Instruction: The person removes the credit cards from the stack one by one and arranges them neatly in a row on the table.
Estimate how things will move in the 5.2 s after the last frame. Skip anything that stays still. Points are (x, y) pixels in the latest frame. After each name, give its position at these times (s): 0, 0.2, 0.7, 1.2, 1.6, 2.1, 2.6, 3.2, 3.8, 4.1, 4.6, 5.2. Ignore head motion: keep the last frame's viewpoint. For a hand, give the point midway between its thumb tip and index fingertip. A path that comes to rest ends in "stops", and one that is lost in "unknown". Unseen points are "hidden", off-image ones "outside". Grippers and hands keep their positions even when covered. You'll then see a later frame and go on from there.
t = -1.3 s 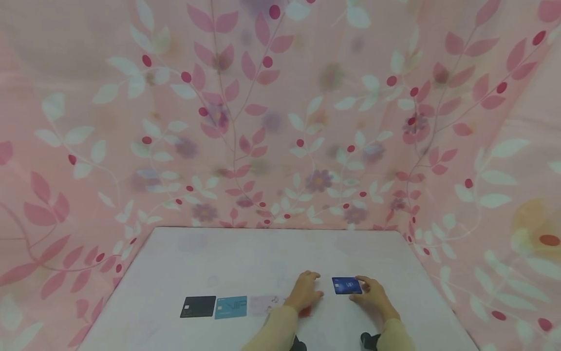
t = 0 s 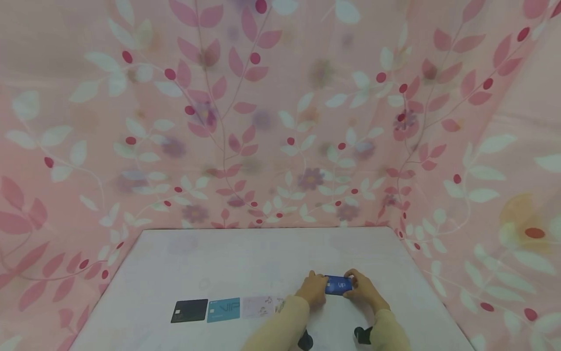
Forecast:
dark blue credit card: (338, 285) (339, 285) (340, 286) (336, 289) (333, 292) (333, 293) (329, 300) (325, 307) stops
left hand: (324, 292) (326, 292) (325, 292) (325, 291) (323, 294) (322, 296) (318, 305) (313, 310) stops
right hand: (344, 288) (344, 288) (342, 293) (341, 295) (340, 299) (340, 299) (337, 305) (334, 311) (328, 310) stops

